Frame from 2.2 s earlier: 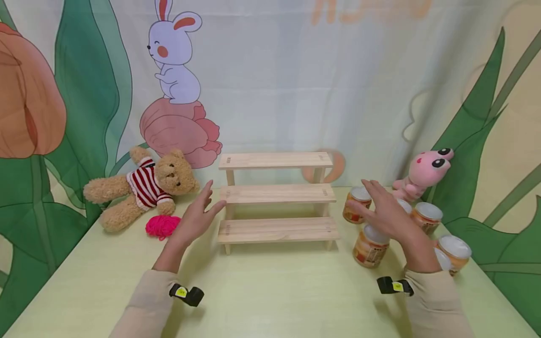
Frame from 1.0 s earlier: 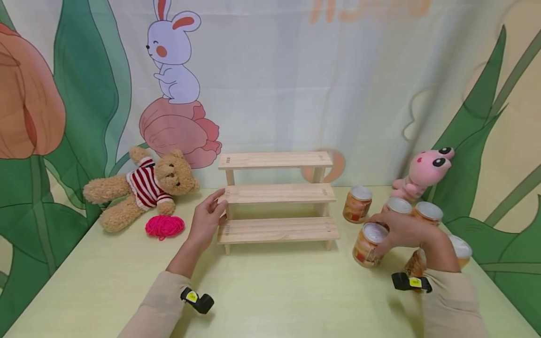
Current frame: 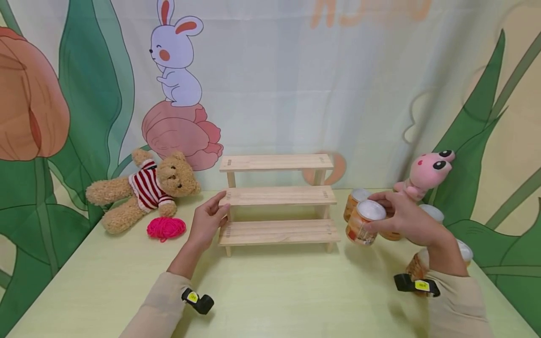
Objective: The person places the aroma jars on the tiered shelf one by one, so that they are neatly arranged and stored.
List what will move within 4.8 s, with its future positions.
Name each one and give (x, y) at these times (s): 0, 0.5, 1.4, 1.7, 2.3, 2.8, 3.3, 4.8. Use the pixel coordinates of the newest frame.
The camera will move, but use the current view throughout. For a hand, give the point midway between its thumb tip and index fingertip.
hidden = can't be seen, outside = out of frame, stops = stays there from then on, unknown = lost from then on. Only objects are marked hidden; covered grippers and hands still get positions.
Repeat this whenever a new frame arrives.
orange aroma jar with white lid: (365, 223) (350, 208) (293, 191) (274, 173) (258, 156) (255, 149) stops
right hand: (356, 210) (346, 193) (290, 178) (271, 161) (256, 145) (254, 139) (257, 139) (388, 173)

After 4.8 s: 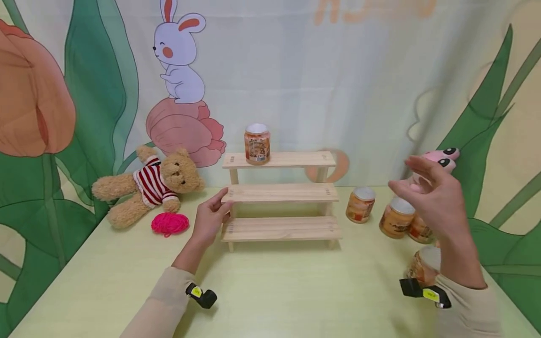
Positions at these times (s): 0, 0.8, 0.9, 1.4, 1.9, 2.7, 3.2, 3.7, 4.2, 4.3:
orange aroma jar with white lid: (454, 257) (454, 257) (454, 257) (455, 255) (453, 253) (456, 213) (415, 209) (380, 211) (373, 212) (372, 212)
right hand: (391, 170) (441, 230) (440, 233) (434, 242) (435, 238) (444, 199) (404, 194) (373, 198) (366, 199) (365, 199)

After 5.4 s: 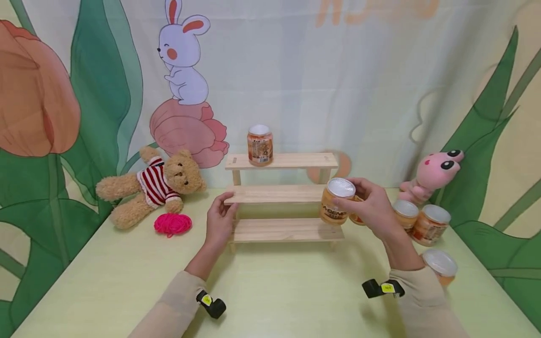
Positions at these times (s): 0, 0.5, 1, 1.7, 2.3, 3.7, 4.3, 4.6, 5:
orange aroma jar with white lid: (336, 201) (322, 174) (314, 157) (308, 149) (305, 146) stops
right hand: (332, 189) (320, 161) (311, 146) (304, 139) (302, 135) (319, 156) (344, 181) (362, 185) (393, 211)

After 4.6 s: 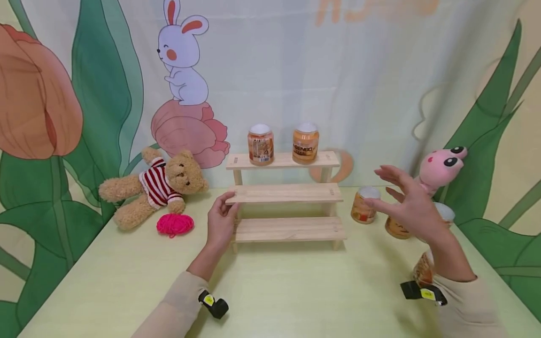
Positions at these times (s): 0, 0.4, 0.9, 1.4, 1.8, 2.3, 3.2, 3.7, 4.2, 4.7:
orange aroma jar with white lid: (425, 269) (425, 269) (425, 269) (431, 265) (431, 262) (422, 253) (377, 217) (337, 208) (294, 192) (278, 185)
right hand: (364, 184) (395, 210) (409, 245) (416, 248) (417, 246) (412, 236) (371, 205) (333, 195) (290, 181) (276, 176)

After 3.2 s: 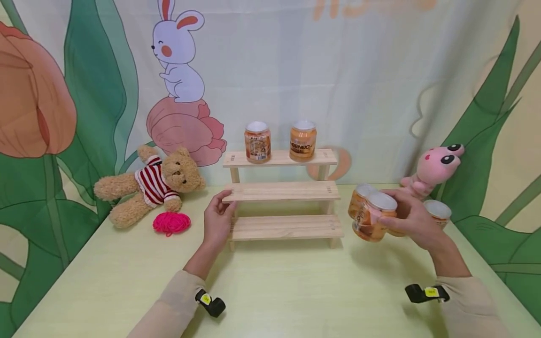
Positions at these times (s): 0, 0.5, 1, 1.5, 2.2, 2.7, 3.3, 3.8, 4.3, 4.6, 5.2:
orange aroma jar with white lid: (374, 216) (335, 206) (291, 190) (275, 183) (261, 178) (253, 178) stops
right hand: (368, 204) (331, 194) (287, 179) (273, 174) (260, 169) (252, 170) (250, 168) (260, 172) (295, 178) (317, 177) (370, 173)

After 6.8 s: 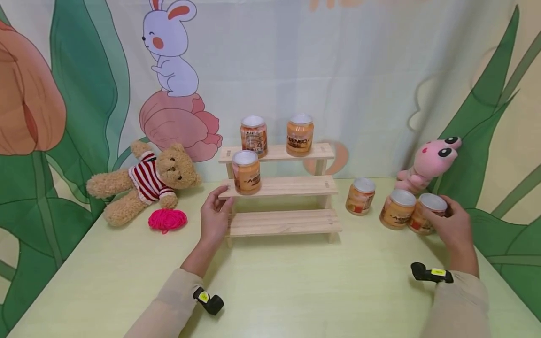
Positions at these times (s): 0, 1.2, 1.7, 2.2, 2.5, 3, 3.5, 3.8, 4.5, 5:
orange aroma jar with white lid: (427, 213) (447, 194) (397, 184) (358, 181) (339, 181) (320, 182) (309, 175) (304, 173) stops
right hand: (417, 199) (434, 181) (386, 173) (350, 170) (332, 172) (313, 171) (307, 167) (302, 164) (300, 162) (316, 164)

